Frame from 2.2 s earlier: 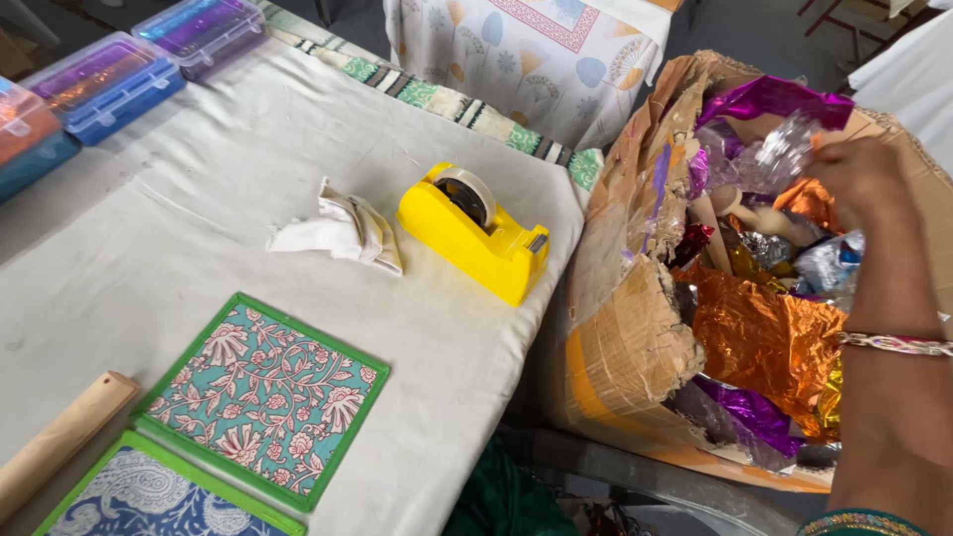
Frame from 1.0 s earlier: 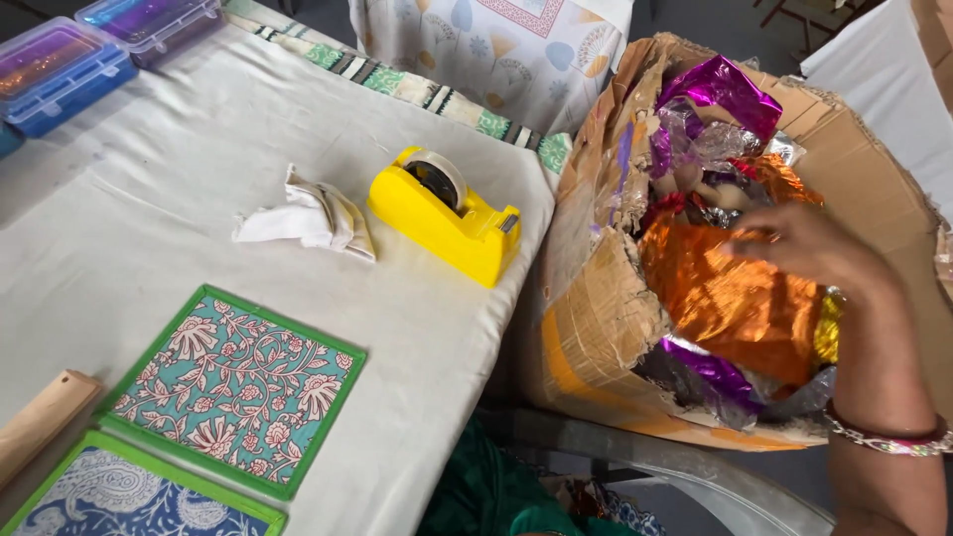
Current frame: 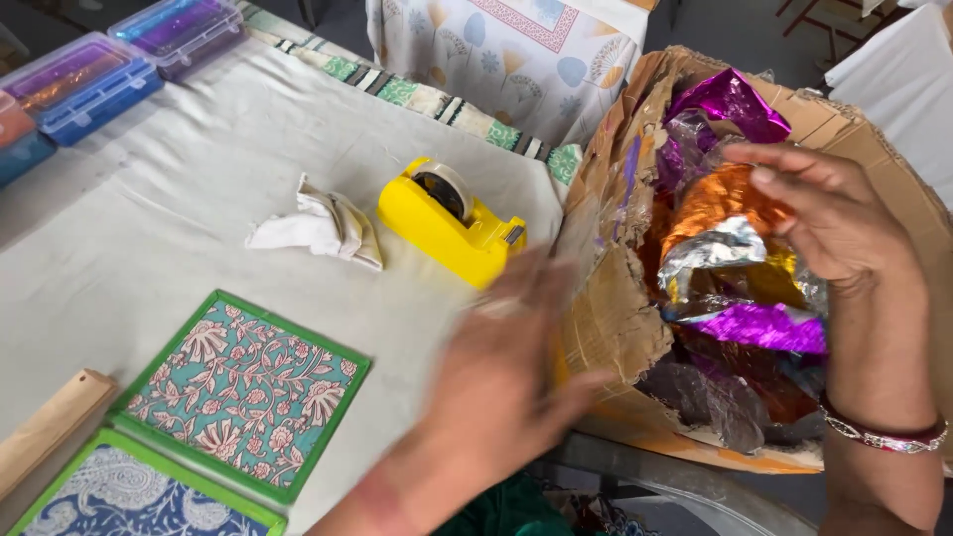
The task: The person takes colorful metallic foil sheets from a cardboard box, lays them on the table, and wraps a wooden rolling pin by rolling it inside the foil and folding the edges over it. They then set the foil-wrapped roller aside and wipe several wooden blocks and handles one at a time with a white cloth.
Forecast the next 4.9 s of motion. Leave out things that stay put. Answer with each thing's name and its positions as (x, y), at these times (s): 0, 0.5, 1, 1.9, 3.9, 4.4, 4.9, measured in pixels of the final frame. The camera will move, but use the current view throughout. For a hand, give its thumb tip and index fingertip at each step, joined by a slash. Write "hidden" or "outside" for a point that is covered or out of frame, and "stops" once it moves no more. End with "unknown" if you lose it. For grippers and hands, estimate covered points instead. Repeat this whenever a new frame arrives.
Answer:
orange foil sheet: (722, 220) (649, 255) (684, 349) hidden hidden hidden hidden
gold foil sheet with silver back: (774, 275) (741, 280) (541, 213) (410, 286) (843, 250) (878, 126) (878, 126)
purple foil sheet with silver back: (759, 328) (760, 360) hidden hidden (719, 399) (747, 344) (789, 259)
left hand: (645, 367)/(596, 239) (614, 237)/(633, 207) (422, 192)/(430, 158) (351, 303)/(361, 280) unknown
right hand: (758, 179)/(739, 156) (688, 261)/(694, 180) (670, 263)/(661, 224) (542, 221)/(527, 218) (849, 274)/(857, 249) (737, 335)/(735, 318) (822, 178)/(816, 188)

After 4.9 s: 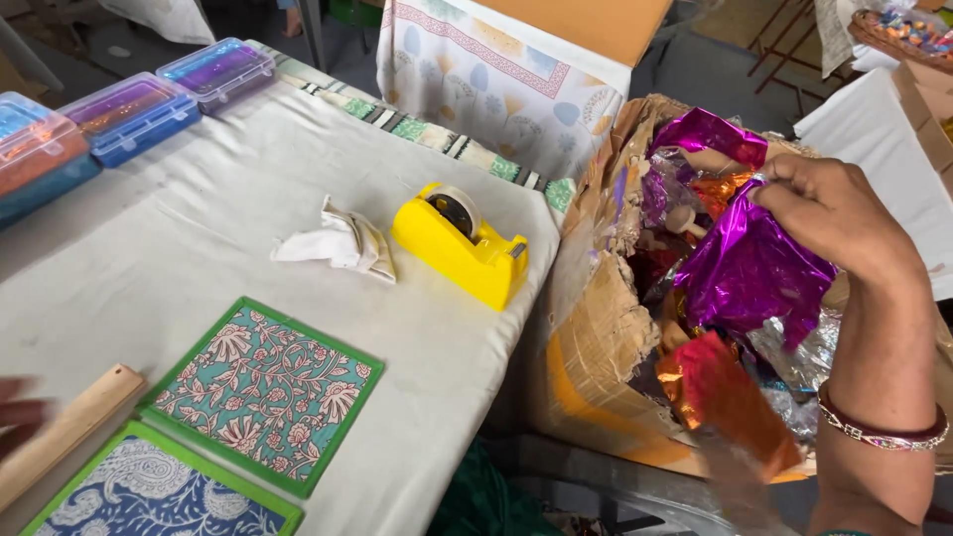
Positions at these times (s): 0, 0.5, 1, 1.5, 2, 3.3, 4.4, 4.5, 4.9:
purple foil sheet with silver back: (752, 271) (746, 275) (762, 273) (895, 240) (746, 198) outside outside outside outside
small gold foil scrap: hidden hidden hidden hidden hidden (202, 495) (255, 494) (260, 489) (263, 418)
right hand: (766, 195)/(763, 204) (780, 215)/(781, 220) (802, 204)/(797, 204) outside/(949, 160) (779, 78)/(773, 92) outside (250, 499)/(240, 499) (252, 503)/(242, 502) (251, 426)/(250, 422)

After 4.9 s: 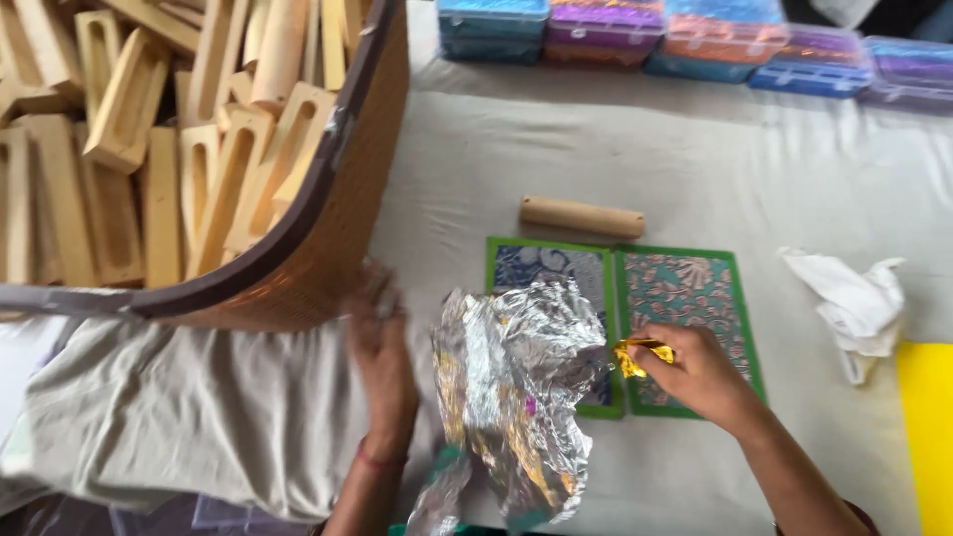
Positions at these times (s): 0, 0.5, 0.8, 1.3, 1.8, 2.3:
purple foil sheet with silver back: (514, 395) (550, 403) (552, 388) stops
small gold foil scrap: (640, 356) (644, 336) (650, 335) (662, 330) (756, 326) outside
left hand: (410, 307)/(398, 272) (580, 381)/(574, 325) (579, 360)/(577, 309) (579, 360)/(576, 309) (576, 360)/(573, 306) (572, 364)/(575, 317)
right hand: (632, 351)/(629, 346) (637, 328)/(633, 325) (642, 329)/(639, 326) (650, 330)/(644, 328) (748, 323)/(745, 317) outside

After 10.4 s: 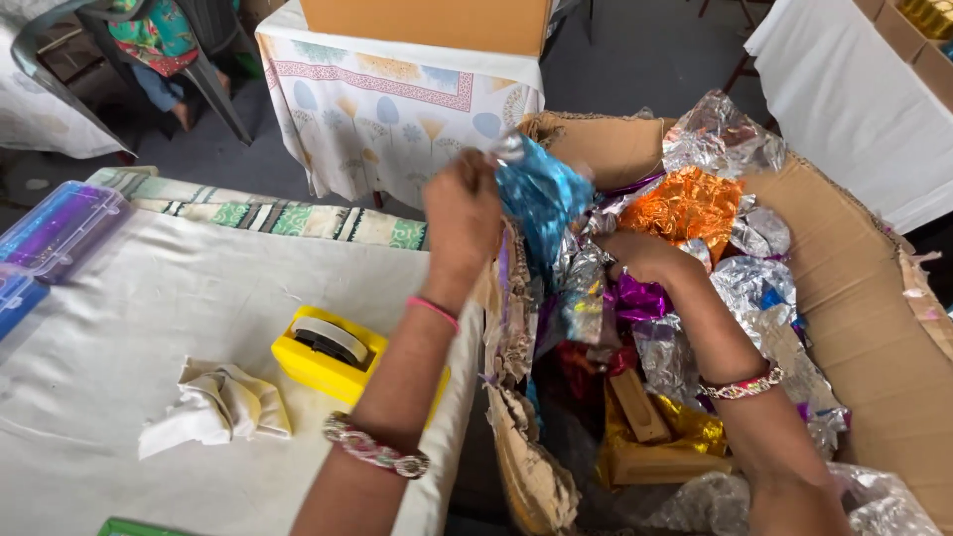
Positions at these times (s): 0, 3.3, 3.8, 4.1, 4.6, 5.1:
blue foil sheet with silver back: (539, 205) hidden hidden outside outside outside
right hand: (612, 275)/(594, 240) (595, 164)/(596, 141) (539, 208)/(532, 180) (548, 182)/(536, 159) outside outside

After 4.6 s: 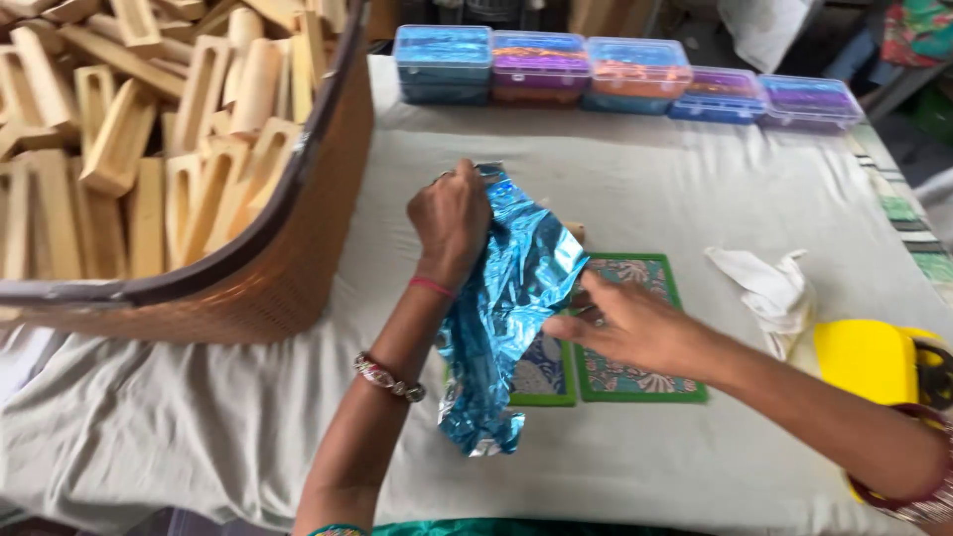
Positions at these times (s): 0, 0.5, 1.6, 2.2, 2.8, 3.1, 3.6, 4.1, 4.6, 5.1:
blue foil sheet with silver back: (506, 305) (530, 320) (519, 369) (522, 382) (516, 358) (544, 324) (567, 386) (548, 393) (537, 406) (533, 381)
left hand: (472, 169)/(468, 186) (436, 216)/(433, 225) (534, 351)/(525, 299) (530, 345)/(519, 290) (502, 309)/(511, 282) (491, 339)/(513, 313) (462, 366)/(515, 367) (448, 389)/(450, 343) (527, 294)/(520, 263) (482, 263)/(472, 274)
right hand: (552, 332)/(568, 293) (576, 251)/(570, 248) (619, 510)/(610, 474) (513, 516)/(488, 495) (536, 478)/(527, 461) (689, 339)/(687, 341) (602, 242)/(610, 241) (548, 258)/(550, 249) (528, 268)/(530, 255) (500, 355)/(499, 302)

